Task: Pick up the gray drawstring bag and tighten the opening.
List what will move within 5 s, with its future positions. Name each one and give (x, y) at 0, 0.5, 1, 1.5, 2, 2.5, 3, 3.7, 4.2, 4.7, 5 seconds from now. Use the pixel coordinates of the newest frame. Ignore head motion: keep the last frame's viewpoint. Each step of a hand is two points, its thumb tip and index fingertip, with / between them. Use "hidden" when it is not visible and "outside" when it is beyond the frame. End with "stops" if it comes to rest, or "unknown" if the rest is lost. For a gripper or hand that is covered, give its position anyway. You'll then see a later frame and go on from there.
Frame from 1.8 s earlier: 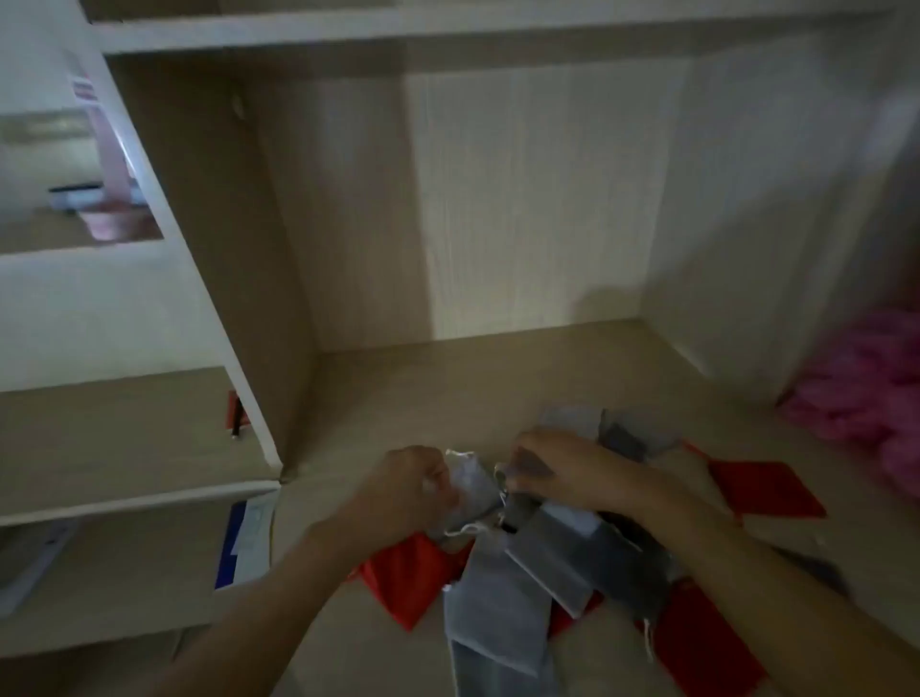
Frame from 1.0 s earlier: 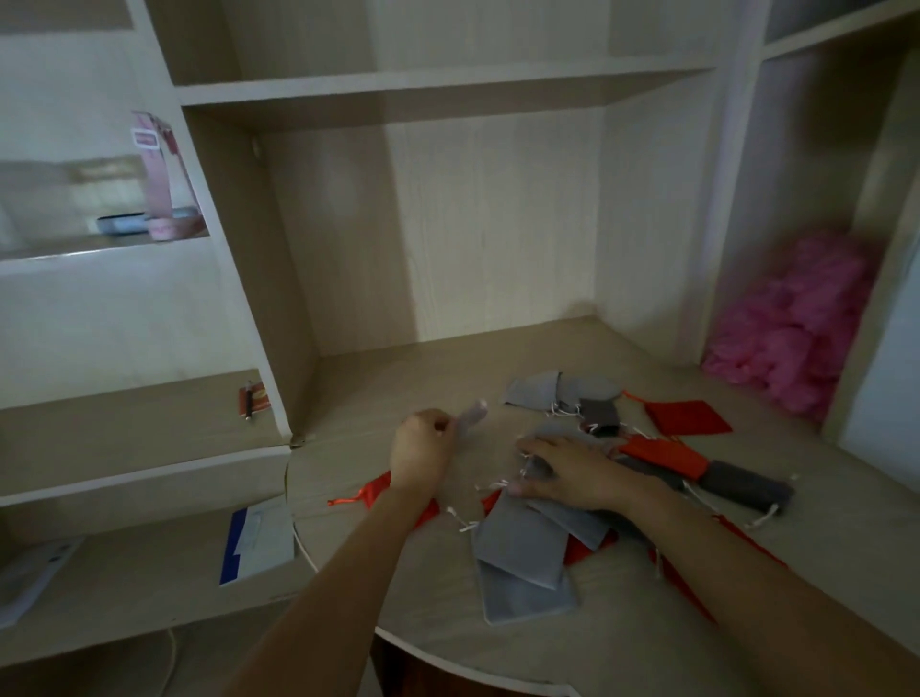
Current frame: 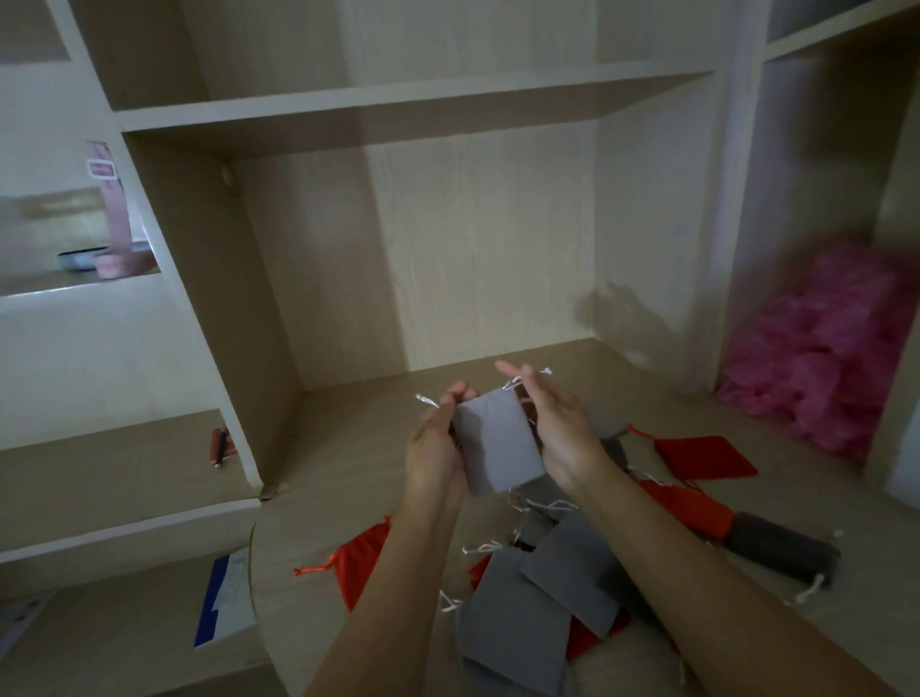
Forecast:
small gray drawstring bag: (497, 441) (498, 439) (504, 493) (502, 519) (498, 500) (501, 490) (517, 488) (510, 477) (533, 481) (545, 477) (524, 443)
left hand: (454, 398)/(470, 390) (403, 416)/(428, 398) (458, 406)/(477, 432) (493, 453)/(484, 456) (477, 422)/(499, 429) (456, 408)/(492, 418) (481, 432)/(477, 429) (457, 408)/(485, 418) (491, 441)/(496, 468) (536, 468)/(538, 495) (486, 429)/(503, 456)
right hand: (523, 362)/(495, 363) (566, 382)/(541, 373) (516, 374)/(483, 378) (471, 435)/(459, 421) (482, 411)/(483, 394) (479, 443)/(477, 442) (497, 422)/(483, 424) (520, 398)/(513, 406) (556, 418)/(564, 414) (534, 386)/(522, 391) (528, 402)/(526, 420)

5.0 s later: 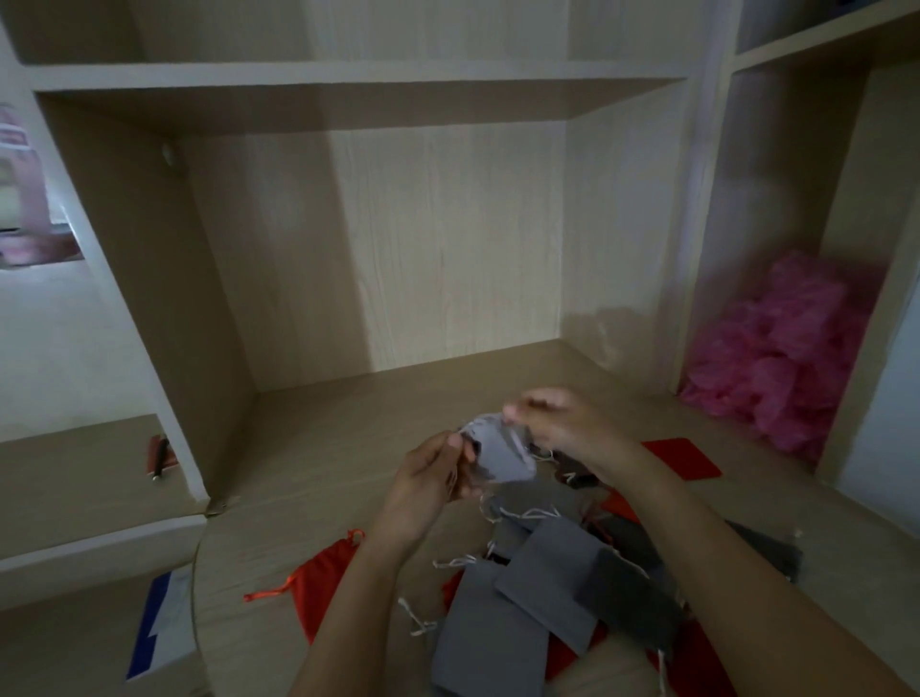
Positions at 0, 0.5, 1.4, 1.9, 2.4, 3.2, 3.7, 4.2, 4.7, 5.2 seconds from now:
small gray drawstring bag: (499, 450) (483, 454) (481, 461) (458, 468) (486, 489) (492, 475) (490, 462) (504, 486) (511, 471) (501, 466)
left hand: (459, 436)/(477, 464) (452, 438)/(471, 467) (457, 436)/(479, 441) (426, 422)/(449, 418) (450, 429)/(464, 452) (463, 446)/(478, 448) (452, 426)/(471, 442) (464, 427)/(479, 457) (463, 421)/(483, 445) (460, 422)/(481, 438)
right hand: (503, 407)/(500, 426) (487, 438)/(485, 398) (480, 453)/(487, 460) (482, 440)/(472, 444) (463, 437)/(451, 438) (469, 427)/(451, 431) (462, 432)/(456, 415) (467, 451)/(475, 446) (465, 433)/(477, 438) (465, 441)/(469, 426)

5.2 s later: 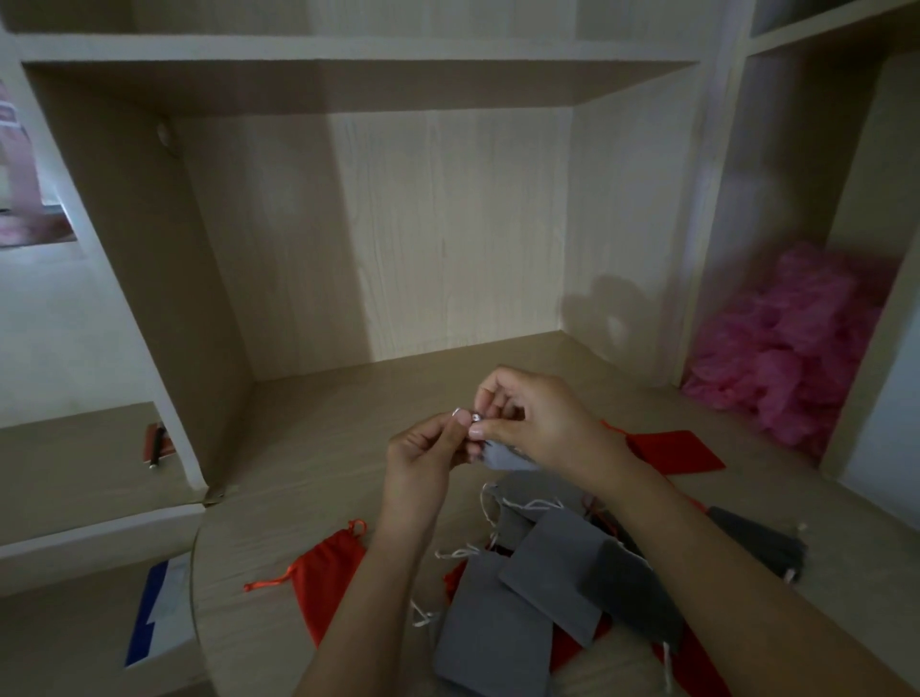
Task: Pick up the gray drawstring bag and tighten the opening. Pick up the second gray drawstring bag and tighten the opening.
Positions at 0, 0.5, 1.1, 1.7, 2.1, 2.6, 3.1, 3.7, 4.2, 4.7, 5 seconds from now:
small gray drawstring bag: (506, 457) (500, 486) (495, 494) (488, 481) (486, 408) (482, 462) (484, 423) (402, 436) (339, 430) (343, 434) (334, 431)
gray drawstring bag: (540, 490) (540, 490) (540, 490) (540, 490) (540, 490) (540, 490) (540, 490) (540, 490) (526, 491) (552, 469) (532, 441)
left hand: (465, 411)/(485, 429) (477, 415)/(492, 434) (485, 440)/(485, 432) (473, 427)/(473, 421) (466, 417)/(465, 417) (457, 424)/(447, 413) (483, 438)/(483, 407) (381, 419)/(385, 420) (324, 413)/(319, 424) (353, 406)/(353, 405) (475, 408)/(500, 409)
right hand: (470, 431)/(474, 416) (479, 440)/(484, 441) (485, 428)/(497, 443) (480, 425)/(479, 429) (501, 390)/(496, 396) (485, 414)/(487, 414) (497, 393)/(495, 399) (489, 432)/(473, 429) (519, 471)/(519, 471) (530, 441)/(526, 437) (516, 399)/(530, 399)

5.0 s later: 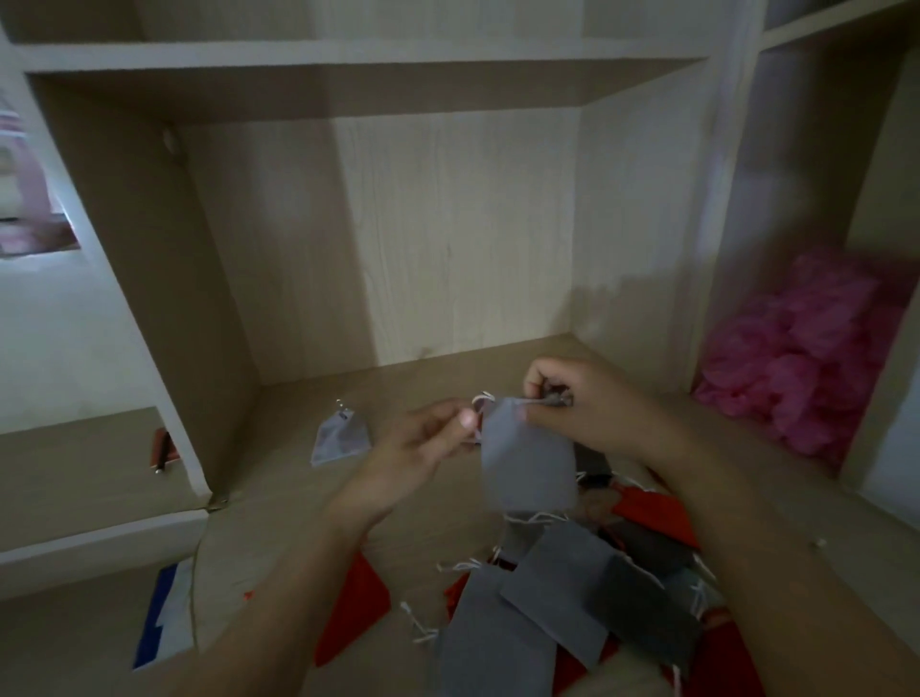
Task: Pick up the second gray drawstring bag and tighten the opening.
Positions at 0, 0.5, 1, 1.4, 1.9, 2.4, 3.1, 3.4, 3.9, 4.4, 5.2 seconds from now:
gray drawstring bag: (528, 456) (521, 458) (501, 465) (470, 431) (465, 519) (481, 516) (467, 522) (485, 528) (458, 485) (475, 439) (499, 486)
left hand: (475, 417)/(501, 418) (441, 440)/(449, 432) (402, 442)/(403, 447) (384, 429)/(390, 436) (403, 446)/(408, 429) (454, 452)/(462, 460) (455, 441)/(462, 454) (455, 457)/(457, 451) (419, 432)/(427, 435) (415, 440)/(419, 433) (468, 488)/(472, 483)
right hand: (517, 407)/(531, 408) (537, 400)/(507, 390) (578, 402)/(569, 397) (549, 377)/(555, 379) (477, 428)/(475, 415) (447, 446)/(446, 440) (458, 438)/(462, 453) (460, 459)/(455, 452) (496, 403)/(500, 413) (529, 371)/(529, 365) (499, 433)/(484, 416)

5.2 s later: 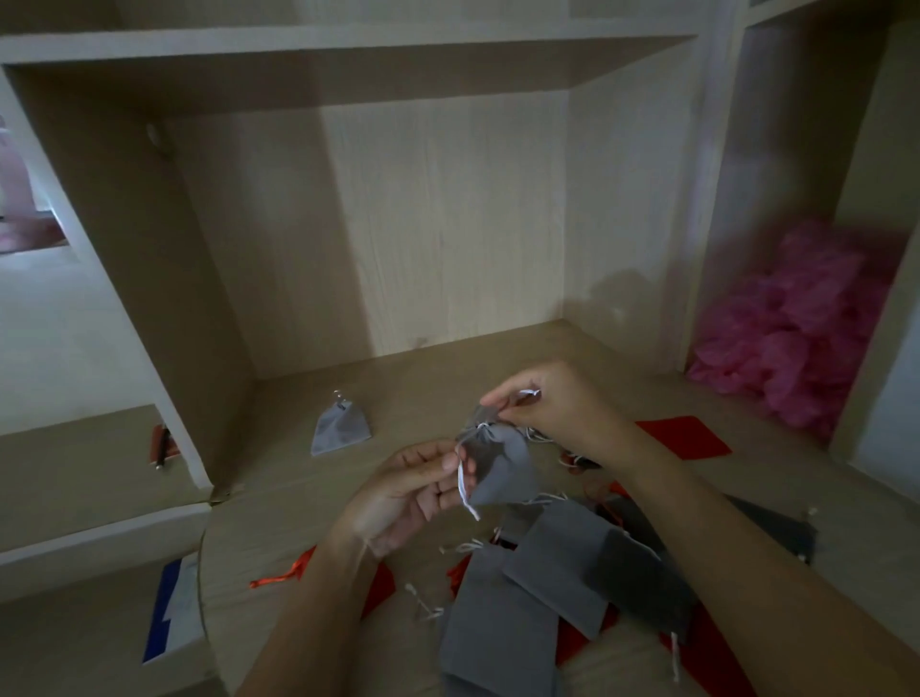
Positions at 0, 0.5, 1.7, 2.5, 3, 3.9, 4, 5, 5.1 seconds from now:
gray drawstring bag: (499, 463) (468, 471) (425, 482) (480, 479) (475, 489) (473, 485) (472, 488) (475, 509) (472, 510)
left hand: (468, 468)/(471, 464) (442, 430)/(437, 444) (415, 410)/(427, 427) (445, 435)/(455, 433) (445, 426)/(458, 447) (448, 427)/(465, 449) (451, 426)/(472, 446) (469, 460)/(474, 449) (469, 460)/(477, 448)
right hand: (497, 415)/(482, 399) (491, 420)/(484, 424) (455, 416)/(451, 424) (454, 423)/(431, 424) (450, 438)/(449, 427) (452, 447)/(453, 438) (452, 443)/(456, 444) (477, 446)/(479, 462) (480, 444)/(484, 462)

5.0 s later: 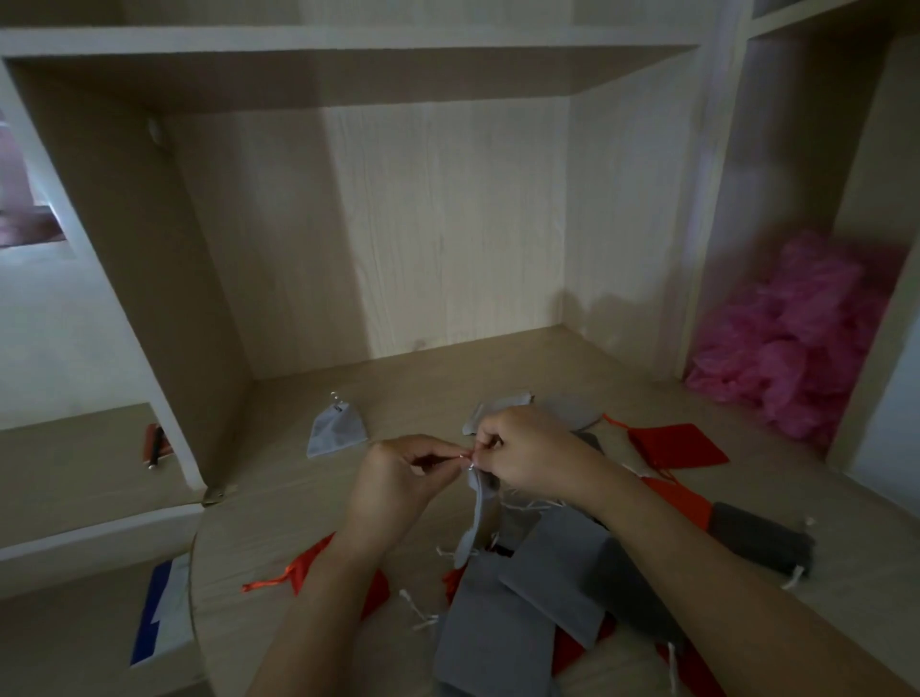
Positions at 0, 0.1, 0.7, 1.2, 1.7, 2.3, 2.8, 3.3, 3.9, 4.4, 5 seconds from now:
gray drawstring bag: (473, 514) (469, 515) (455, 493) (444, 491) (427, 480) (434, 472) (449, 471) (461, 447) (467, 440) (428, 429) (360, 431)
left hand: (467, 464)/(472, 454) (468, 465)/(475, 453) (450, 432)/(446, 424) (438, 422)/(439, 419) (427, 418)/(427, 413) (433, 424)/(435, 416) (438, 423)/(434, 414) (439, 422)/(439, 420) (449, 444)/(455, 435) (460, 456)/(462, 454) (337, 423)/(331, 453)
right hand: (476, 451)/(477, 467) (478, 449)/(482, 467) (451, 431)/(452, 444) (447, 425)/(449, 423) (444, 427)/(440, 425) (447, 427)/(442, 424) (453, 413)/(444, 417) (468, 396)/(461, 406) (472, 405)/(464, 421) (469, 417)/(461, 425) (453, 454)/(441, 455)

